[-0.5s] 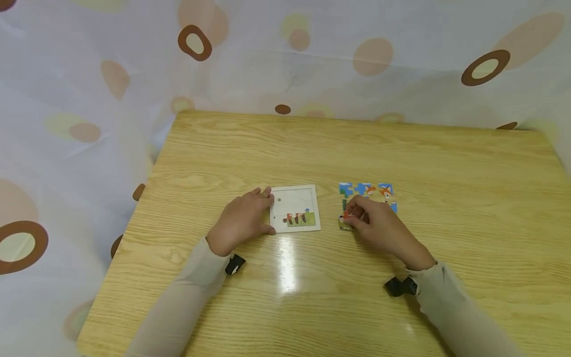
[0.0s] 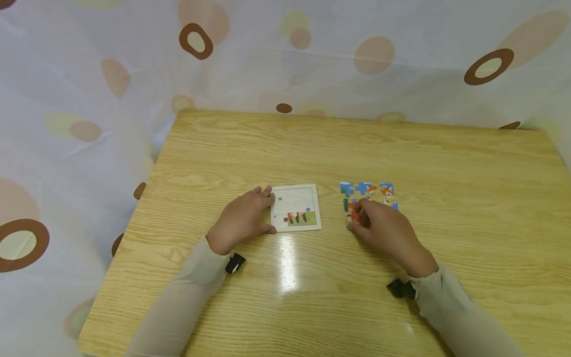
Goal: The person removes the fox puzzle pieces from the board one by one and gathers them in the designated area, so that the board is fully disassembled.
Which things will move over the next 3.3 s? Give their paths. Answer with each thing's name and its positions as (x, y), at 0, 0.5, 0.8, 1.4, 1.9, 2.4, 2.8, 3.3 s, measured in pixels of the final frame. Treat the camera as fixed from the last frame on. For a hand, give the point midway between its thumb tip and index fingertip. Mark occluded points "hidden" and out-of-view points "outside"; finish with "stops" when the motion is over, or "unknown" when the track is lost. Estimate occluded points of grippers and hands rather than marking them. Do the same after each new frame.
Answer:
right hand: (355, 220) (358, 225) (355, 217) (295, 215) (299, 216) (311, 220) (306, 218) (306, 216)

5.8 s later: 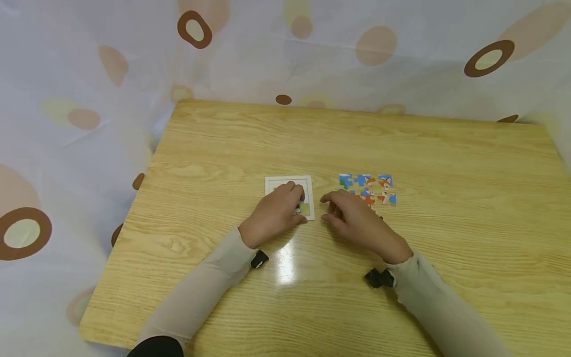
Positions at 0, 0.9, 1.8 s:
green grass corner puzzle piece: (305, 209) (322, 207) (391, 217)
right hand: (329, 208) (328, 204) (398, 212)

